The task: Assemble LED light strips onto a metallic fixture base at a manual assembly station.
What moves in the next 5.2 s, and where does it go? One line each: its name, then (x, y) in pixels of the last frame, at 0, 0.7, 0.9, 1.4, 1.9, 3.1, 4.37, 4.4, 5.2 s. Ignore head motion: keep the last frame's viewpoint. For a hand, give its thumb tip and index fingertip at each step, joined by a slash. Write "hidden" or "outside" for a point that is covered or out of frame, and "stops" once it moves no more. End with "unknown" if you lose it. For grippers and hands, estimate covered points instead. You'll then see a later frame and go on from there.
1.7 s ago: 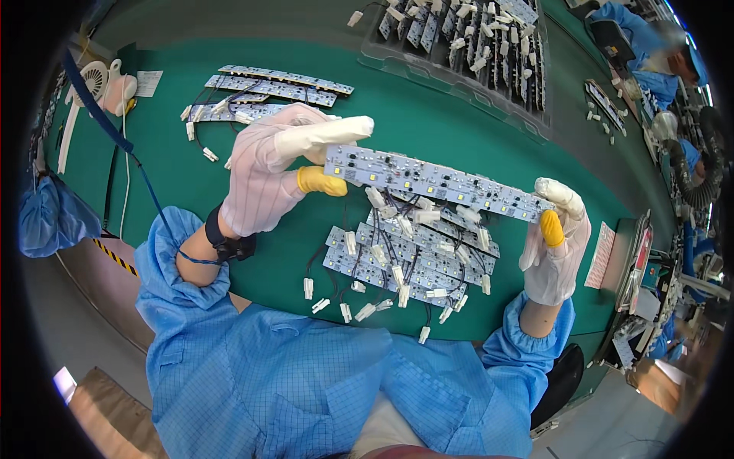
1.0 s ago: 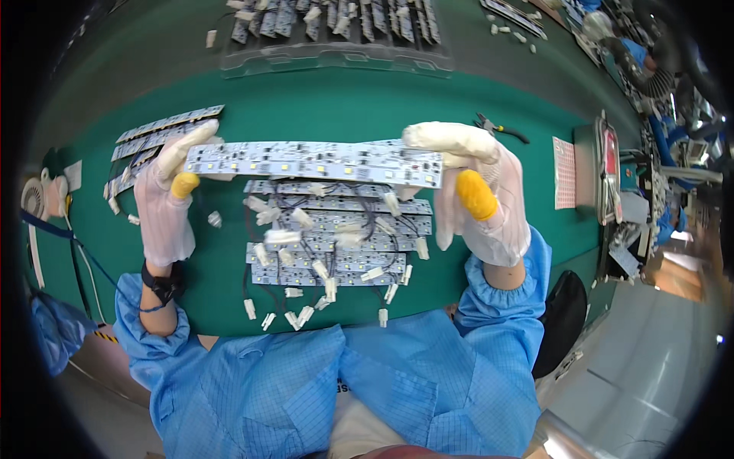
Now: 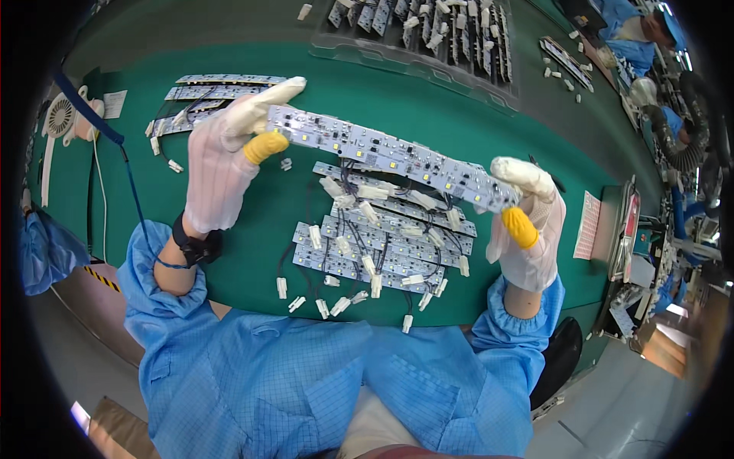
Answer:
LED strip with wired connectors: (396, 155) (389, 154) (371, 144) (396, 154) (374, 139) (226, 94) stops
LED strip with wired connectors: (396, 180) (396, 180) (396, 180) (396, 180) (396, 180) (396, 180) (413, 162) (412, 165) hidden
LED strip with wired connectors: hidden hidden hidden hidden (399, 181) (399, 181) (399, 181) (399, 181) (408, 157)
small bundle of LED strips: (567, 63) (567, 63) (567, 63) (567, 63) (567, 63) (537, 49) (573, 76) stops
left hand: (301, 143)/(294, 87) (287, 124)/(289, 89) (283, 147)/(292, 88) (278, 137)/(292, 112) (260, 120)/(296, 82) (199, 73)/(212, 55) (224, 126)/(229, 60) (235, 125)/(235, 53) (255, 149)/(346, 127)
right hand: (513, 210)/(496, 162) (516, 227)/(486, 170) (511, 181)/(491, 143) (535, 203)/(489, 158) (513, 190)/(484, 155) (555, 81)/(556, 55) (485, 169)/(474, 152) (488, 162)/(480, 151) (502, 183)/(488, 152)

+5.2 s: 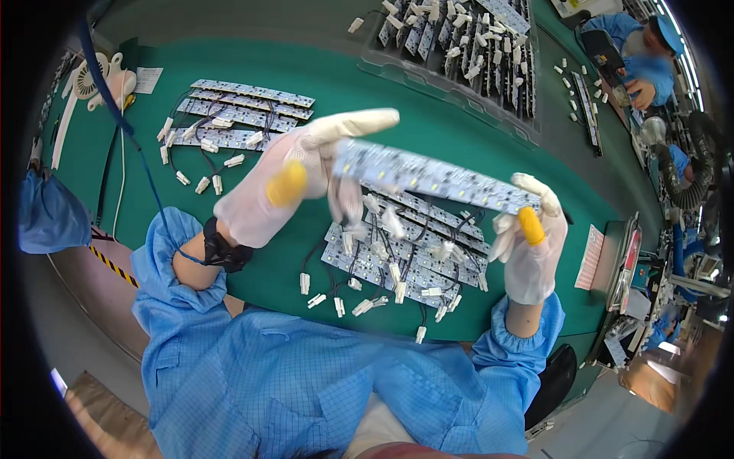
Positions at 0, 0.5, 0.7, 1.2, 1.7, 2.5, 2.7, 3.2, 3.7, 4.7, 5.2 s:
LED strip with wired connectors: (436, 178) (439, 189) (439, 193) (434, 192) (412, 189) (424, 187) (425, 178) (427, 173) (408, 169) (425, 164) (238, 81)
left hand: (334, 148)/(403, 143) (356, 211)/(356, 139) (348, 219)/(366, 140) (346, 205)/(355, 137) (338, 163)/(344, 112) (347, 213)/(361, 132) (357, 158)/(346, 101) (345, 166)/(347, 115) (331, 184)/(359, 122) (315, 135)/(359, 99) (210, 71)/(222, 39)
right hand: (524, 210)/(512, 181) (546, 229)/(528, 183) (559, 251)/(528, 185) (554, 256)/(524, 192) (540, 247)/(515, 198) (536, 219)/(514, 178) (533, 241)/(518, 193) (548, 240)/(523, 183) (548, 216)/(513, 171) (525, 218)/(505, 185) (542, 220)/(517, 171)

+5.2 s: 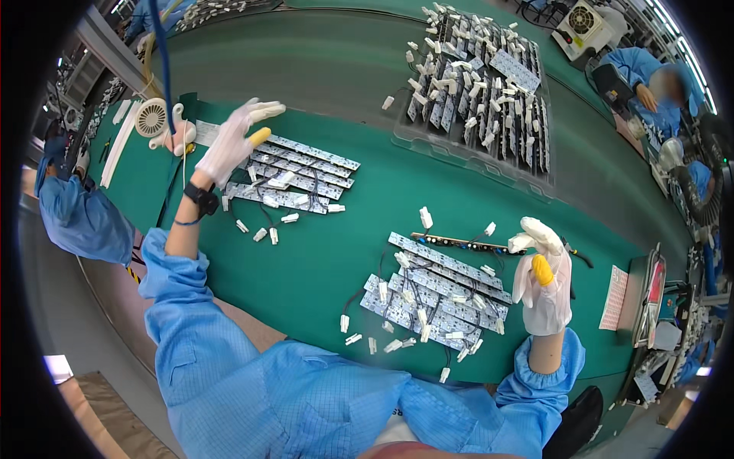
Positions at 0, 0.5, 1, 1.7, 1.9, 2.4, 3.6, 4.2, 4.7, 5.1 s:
LED strip with wired connectors: (461, 243) (461, 243) (476, 215) (445, 231) (445, 240) (451, 244) (450, 246) (456, 247) (458, 247) (452, 240)
bunch of LED strips: (284, 174) (312, 61) (309, 79) stops
left hand: (266, 136)/(275, 108) (302, 72)/(288, 61) (372, 138)/(395, 147) (396, 243)/(411, 226) (394, 245)/(419, 229) (392, 267)/(393, 218) (385, 256)/(389, 199) (372, 236)/(374, 182) (380, 214)/(379, 177) (377, 238)/(384, 189)
right hand: (543, 264)/(526, 224) (549, 245)/(534, 215) (531, 243)/(532, 228) (532, 251)/(547, 207) (533, 250)/(542, 214) (554, 264)/(537, 231) (550, 274)/(539, 245) (537, 282)/(531, 250) (547, 290)/(519, 253) (538, 266)/(527, 238)

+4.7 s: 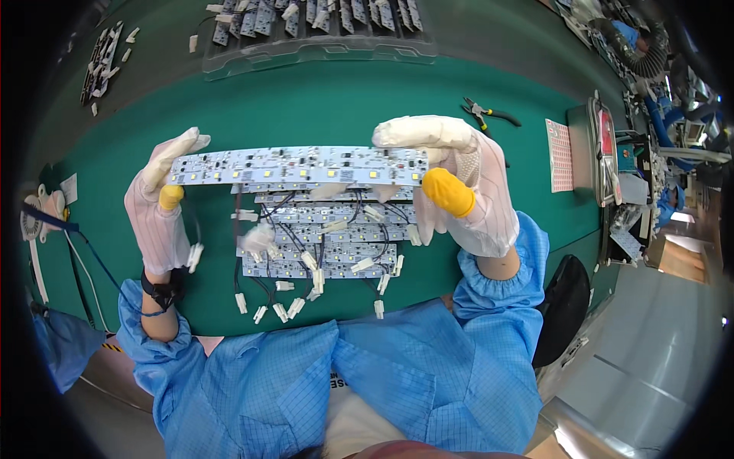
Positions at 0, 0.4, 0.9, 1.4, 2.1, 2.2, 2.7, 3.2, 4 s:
LED strip with wired connectors: (298, 165) (271, 165) (274, 158) (274, 156) (258, 161) (258, 161) (250, 166) (269, 155) (286, 146)
left hand: (180, 181)/(193, 131) (192, 209)/(184, 146) (200, 173)/(191, 126) (196, 183)/(194, 128) (234, 192)/(216, 134) (234, 189)/(218, 134) (231, 202)/(214, 141) (206, 180)/(206, 138) (206, 184)/(211, 158)
right hand: (440, 186)/(391, 138) (425, 148)/(399, 113) (426, 170)/(404, 120) (433, 158)/(410, 106) (444, 146)/(417, 92) (445, 145)/(417, 88) (452, 152)/(420, 90) (438, 154)/(407, 105) (443, 129)/(402, 112)

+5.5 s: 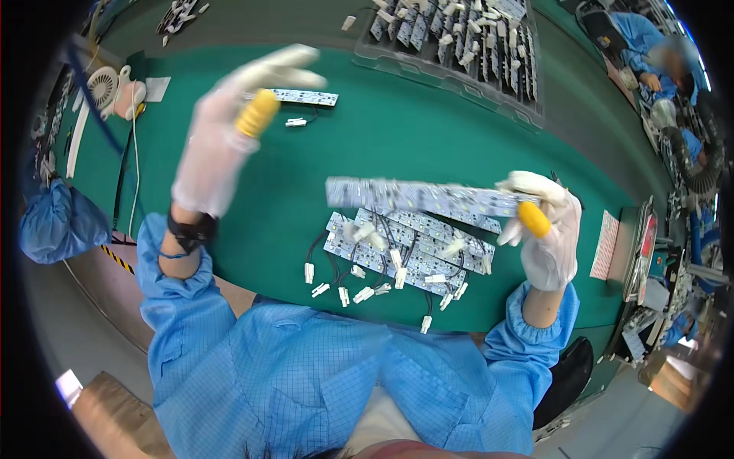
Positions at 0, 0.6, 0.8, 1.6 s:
LED strip with wired connectors: (427, 197) (429, 170) stops
left hand: (265, 110)/(301, 64) (348, 191)/(348, 140) (349, 196)/(349, 125) (341, 142)/(339, 101)
right hand: (517, 215)/(508, 180) (534, 192)/(514, 164) (541, 201)/(527, 163) (545, 227)/(509, 178)

